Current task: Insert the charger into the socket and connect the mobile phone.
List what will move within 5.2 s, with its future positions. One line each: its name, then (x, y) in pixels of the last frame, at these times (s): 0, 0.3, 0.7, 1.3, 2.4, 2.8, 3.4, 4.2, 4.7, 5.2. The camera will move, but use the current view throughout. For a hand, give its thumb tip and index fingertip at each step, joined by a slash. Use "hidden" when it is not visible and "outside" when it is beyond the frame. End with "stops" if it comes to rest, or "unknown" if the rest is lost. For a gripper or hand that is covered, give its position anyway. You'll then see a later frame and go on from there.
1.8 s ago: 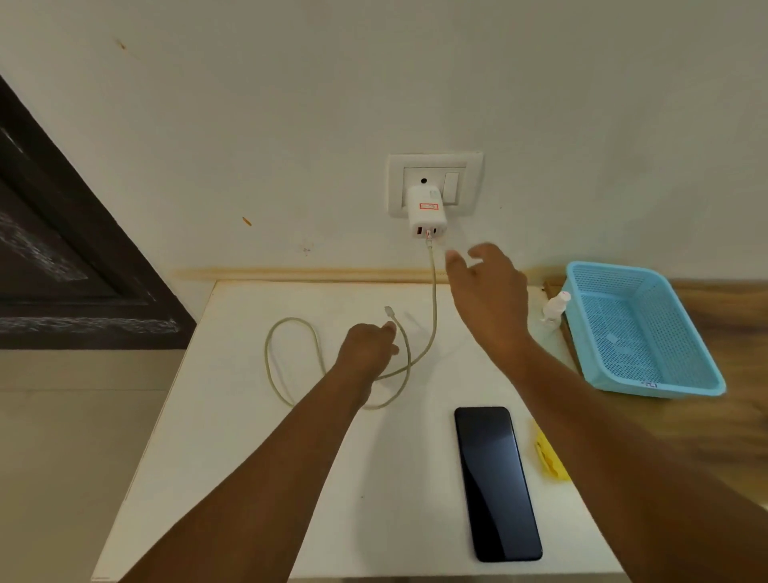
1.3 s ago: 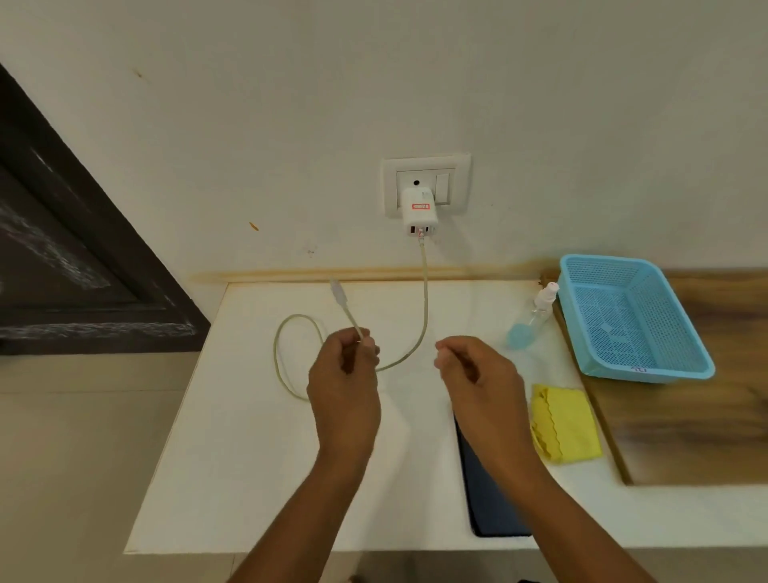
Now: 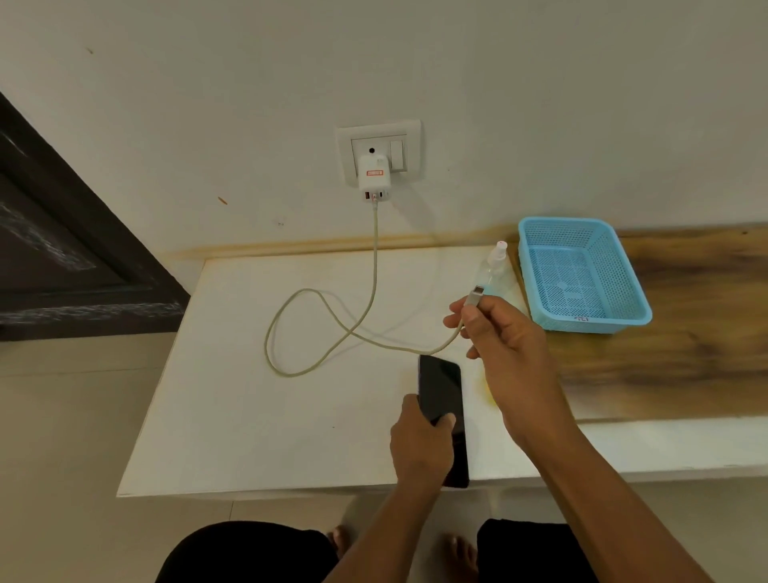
black smartphone: (443, 409) (378, 453) (310, 329) (341, 292) (340, 301) (342, 307) (344, 304) (343, 307) (339, 321) (325, 325)
white charging cable: (342, 331) (344, 325) (375, 412) (357, 425) (359, 425) (361, 427) (365, 430) (350, 450) (350, 450) (340, 448)
left hand: (450, 412)/(430, 404) (384, 434)/(382, 420) (269, 319)/(324, 294) (306, 279)/(362, 265) (306, 288)/(361, 276) (313, 290)/(363, 276) (306, 289)/(366, 279) (311, 295)/(365, 283) (314, 305)/(364, 297) (305, 308)/(351, 299)
right hand: (469, 305)/(450, 302) (477, 300)/(455, 298) (417, 372)/(394, 390) (373, 375)/(347, 396) (372, 380)/(346, 399) (374, 380)/(348, 402) (371, 379)/(352, 409) (405, 368)/(382, 385) (393, 208)/(393, 231) (369, 190)/(389, 194)

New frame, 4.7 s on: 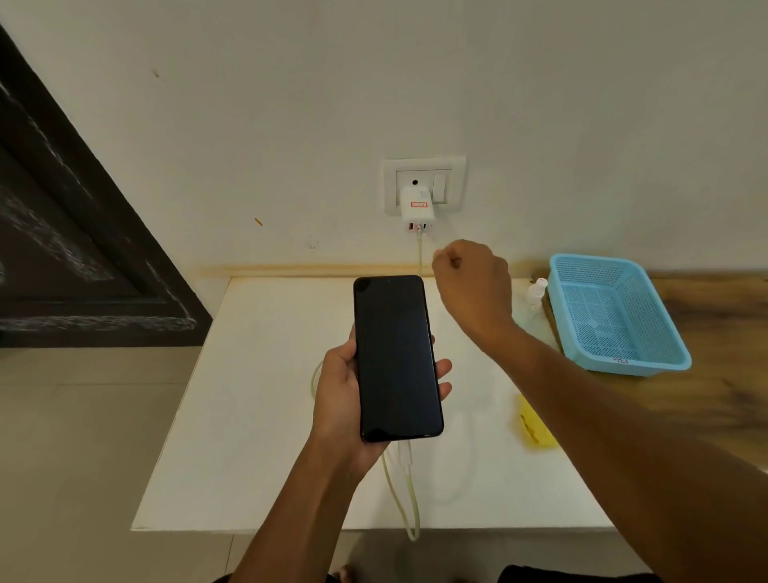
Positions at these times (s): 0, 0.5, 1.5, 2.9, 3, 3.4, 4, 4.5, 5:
black smartphone: (397, 357) (384, 362) (360, 339) (396, 339) (386, 339) (358, 337) (342, 333) (330, 333) (292, 335)
white charging cable: (397, 495) (387, 491) (379, 475) (398, 503) (324, 409) stops
left hand: (366, 337)/(416, 331) (356, 340)/(404, 332) (332, 324)/(378, 306) (364, 318)/(413, 314) (354, 318)/(405, 313) (329, 315)/(377, 306) (314, 312)/(363, 302) (304, 315)/(351, 305) (257, 314)/(285, 292)
right hand: (445, 243)/(442, 265) (416, 222)/(432, 227) (457, 302)/(455, 332) (411, 432)/(390, 461) (431, 424)/(410, 448) (454, 288)/(456, 281) (442, 259)/(436, 233) (440, 253)/(432, 224) (386, 319)/(372, 323)

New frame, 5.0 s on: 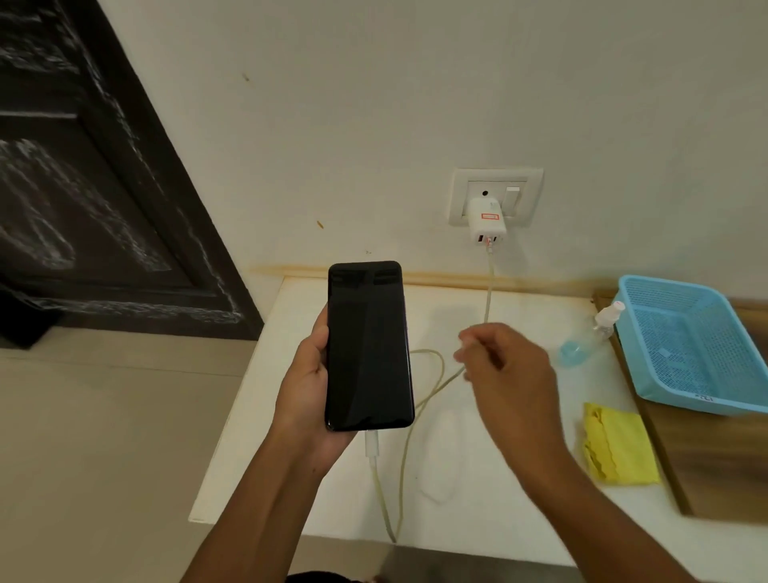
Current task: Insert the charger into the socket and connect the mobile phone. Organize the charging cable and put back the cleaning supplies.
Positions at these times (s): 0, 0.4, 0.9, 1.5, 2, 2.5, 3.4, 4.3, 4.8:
black smartphone: (368, 345) (321, 370) (259, 394) (262, 411) (264, 411) (269, 410) (262, 409) stops
white charging cable: (412, 427) (412, 427) (412, 427) (412, 427) (412, 427) (412, 427) (412, 427) (407, 411) (408, 413)
left hand: (336, 322)/(363, 301) (275, 344)/(301, 318) (220, 382)/(239, 371) (231, 410)/(249, 409) (236, 410)/(246, 415) (246, 405)/(245, 406) (232, 426)/(228, 404) (404, 413)/(396, 416) (401, 414)/(400, 415)
right hand: (468, 337)/(455, 340) (357, 377)/(343, 378) (285, 396)/(282, 404) (281, 413)/(283, 425) (282, 412)/(289, 417) (283, 411)/(294, 411) (326, 422)/(311, 433) (429, 387)/(425, 391) (428, 396)/(422, 396)

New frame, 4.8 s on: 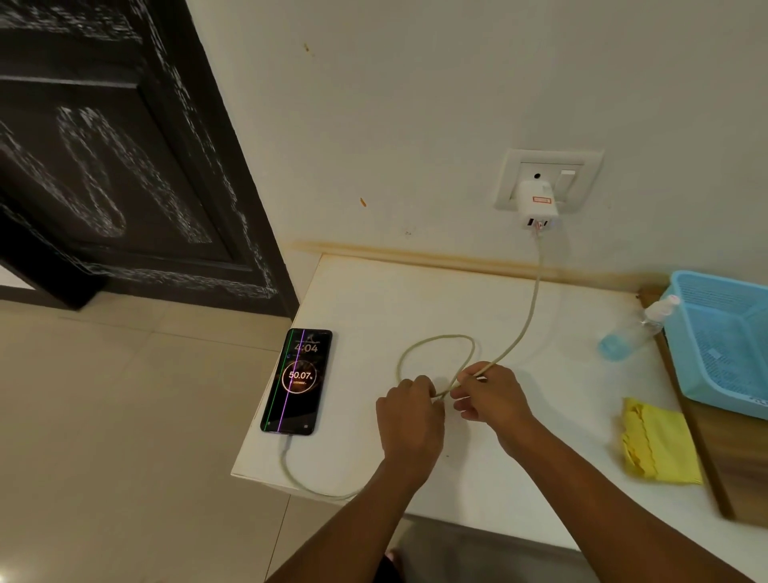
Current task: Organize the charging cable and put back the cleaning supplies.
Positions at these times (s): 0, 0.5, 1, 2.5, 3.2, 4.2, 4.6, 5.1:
white charging cable: (448, 391) (446, 385) (443, 338) (426, 289) (414, 282) stops
left hand: (436, 393)/(435, 394) (428, 395)/(430, 383) (415, 384)/(399, 369) (381, 343)/(379, 353) (385, 346)/(373, 342) (421, 370)/(406, 347) (520, 369)/(519, 351) (627, 323)/(622, 313)
right hand: (465, 377)/(459, 377) (466, 378)/(461, 380) (471, 340)/(465, 335) (532, 322)/(534, 311) (527, 282)/(521, 284) (612, 320)/(566, 335) (702, 351)/(666, 351) (672, 335)/(681, 314)

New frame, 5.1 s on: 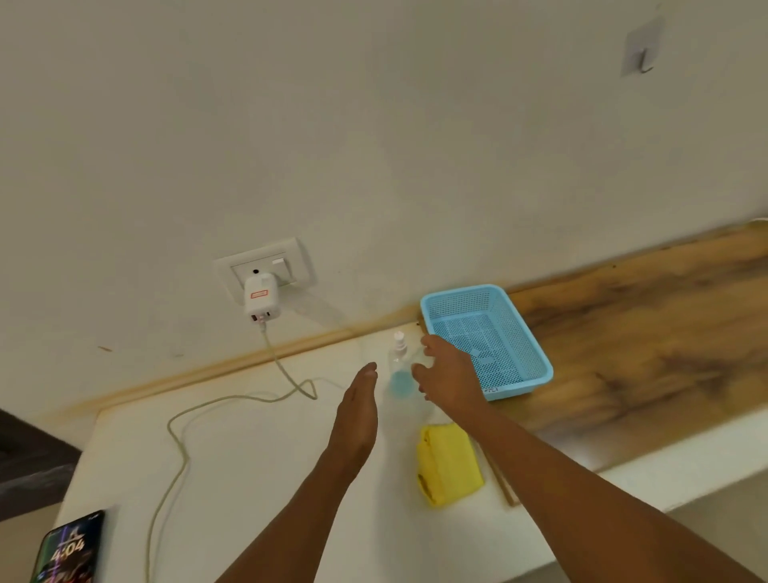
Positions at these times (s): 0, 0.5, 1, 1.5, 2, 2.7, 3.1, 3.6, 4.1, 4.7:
small clear spray bottle: (401, 368) (400, 363) (434, 299) (454, 296) (450, 305) stops
folded yellow cloth: (449, 464) (449, 464) (449, 464) (449, 464) (449, 464) (449, 464) (446, 463) (437, 461) (475, 324) (477, 361)
left hand: (367, 373)/(375, 360) (372, 362)/(388, 353) (363, 343)/(377, 338) (368, 347)/(386, 345) (362, 358)/(381, 356) (385, 428)/(401, 447) (394, 439)/(420, 462) (380, 438)/(411, 460) (351, 407)/(380, 420) (330, 416)/(364, 425)
right hand: (413, 364)/(420, 340) (395, 369)/(405, 352) (428, 303)/(442, 296) (453, 299)/(464, 293) (448, 309)/(459, 297) (493, 438)/(501, 455) (463, 462)/(483, 473) (455, 468)/(458, 464) (491, 327)/(493, 317) (500, 361)/(506, 358)

